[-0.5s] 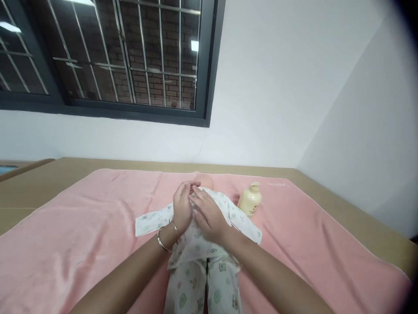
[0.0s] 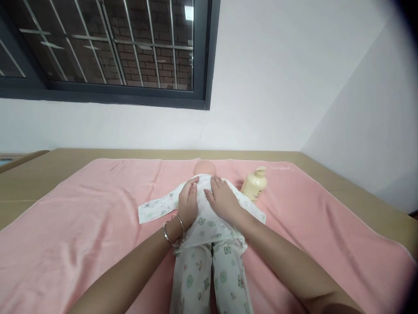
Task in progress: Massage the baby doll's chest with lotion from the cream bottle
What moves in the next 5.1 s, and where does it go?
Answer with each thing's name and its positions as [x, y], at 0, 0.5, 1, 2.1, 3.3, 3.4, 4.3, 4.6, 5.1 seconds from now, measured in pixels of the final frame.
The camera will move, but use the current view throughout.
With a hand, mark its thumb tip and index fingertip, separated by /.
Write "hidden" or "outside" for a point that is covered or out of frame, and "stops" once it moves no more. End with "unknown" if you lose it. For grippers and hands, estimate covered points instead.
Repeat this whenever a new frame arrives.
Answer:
left hand: [194, 184]/[200, 180] [194, 184]/[200, 179] [197, 185]/[202, 180] [202, 191]/[203, 182] [203, 190]/[208, 184] [202, 188]/[206, 181] [201, 186]/[201, 178] [202, 187]/[203, 180] [202, 190]/[202, 189]
right hand: [205, 191]/[209, 178] [204, 193]/[203, 181] [202, 196]/[197, 185] [213, 185]/[214, 180] [208, 196]/[204, 185] [209, 189]/[207, 180] [212, 184]/[214, 178] [208, 190]/[208, 180] [210, 189]/[211, 180]

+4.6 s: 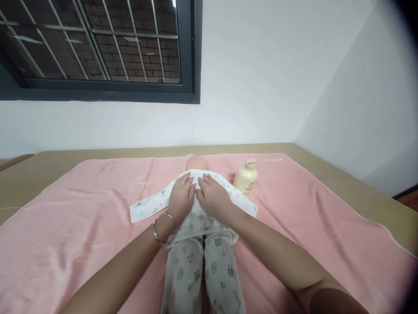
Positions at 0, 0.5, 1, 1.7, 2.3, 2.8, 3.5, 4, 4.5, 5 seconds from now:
right hand: [199, 186]/[199, 176] [200, 185]/[202, 176] [202, 179]/[207, 172] [201, 181]/[205, 172] [201, 192]/[199, 179] [201, 185]/[204, 173] [201, 185]/[203, 173] [202, 183]/[203, 173] [203, 182]/[203, 177] [203, 188]/[202, 180]

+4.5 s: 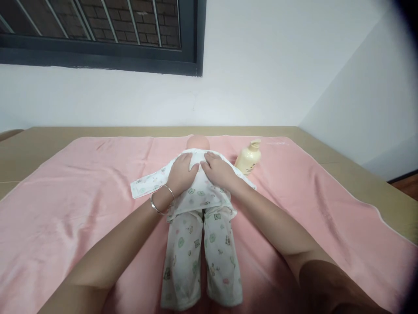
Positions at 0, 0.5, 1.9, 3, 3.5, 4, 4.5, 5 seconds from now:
right hand: [203, 161]/[203, 157] [203, 168]/[201, 159] [200, 163]/[203, 153] [200, 163]/[202, 153] [199, 164]/[202, 154] [196, 169]/[193, 155] [195, 168]/[191, 157] [200, 176]/[195, 157]

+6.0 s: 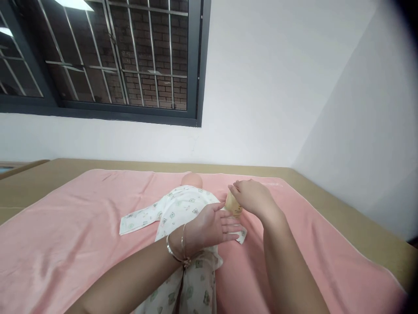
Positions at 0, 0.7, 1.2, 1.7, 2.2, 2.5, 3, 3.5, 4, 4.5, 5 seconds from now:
left hand: [225, 203]/[236, 215] [187, 196]/[205, 196] [205, 225]/[217, 223] [186, 198]/[202, 200] [186, 194]/[189, 191] [182, 193]/[186, 190] [179, 193]/[184, 189] [179, 194]/[184, 192] [184, 202]/[190, 198] [183, 202]/[186, 201] [188, 201]/[184, 192]
right hand: [232, 184]/[237, 198] [185, 218]/[185, 190] [160, 286]/[142, 266] [183, 220]/[185, 188] [187, 206]/[183, 194] [188, 210]/[191, 196] [193, 203]/[200, 194] [194, 199]/[197, 191] [192, 206]/[188, 198] [202, 200]/[204, 195] [194, 199]/[202, 191]

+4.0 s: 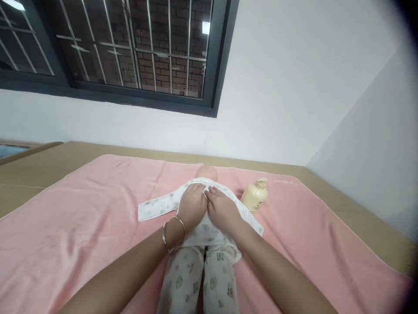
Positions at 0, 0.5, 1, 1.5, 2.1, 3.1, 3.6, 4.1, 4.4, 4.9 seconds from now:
left hand: [202, 194]/[207, 190] [201, 193]/[203, 192] [205, 192]/[200, 183] [205, 195]/[208, 198] [204, 193]/[202, 183] [204, 193]/[204, 189] [202, 204]/[203, 201] [204, 205]/[204, 190] [207, 201]/[209, 200] [205, 192]/[205, 183]
right hand: [210, 198]/[205, 190] [219, 192]/[220, 187] [211, 191]/[218, 184] [209, 200]/[208, 190] [210, 193]/[214, 183] [210, 195]/[212, 186] [206, 211]/[203, 194] [209, 205]/[212, 191] [210, 206]/[206, 193] [210, 195]/[212, 184]

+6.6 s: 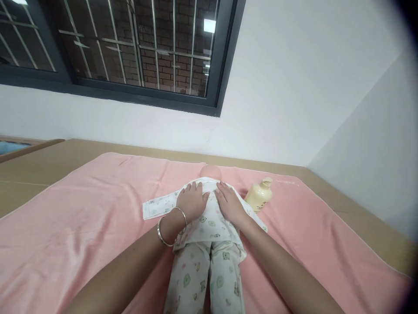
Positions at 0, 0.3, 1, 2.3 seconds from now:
left hand: [207, 193]/[201, 184] [210, 199]/[214, 189] [211, 198]/[208, 188] [205, 188]/[207, 183]
right hand: [216, 191]/[216, 184] [212, 198]/[207, 190] [216, 197]/[214, 188] [214, 194]/[214, 181]

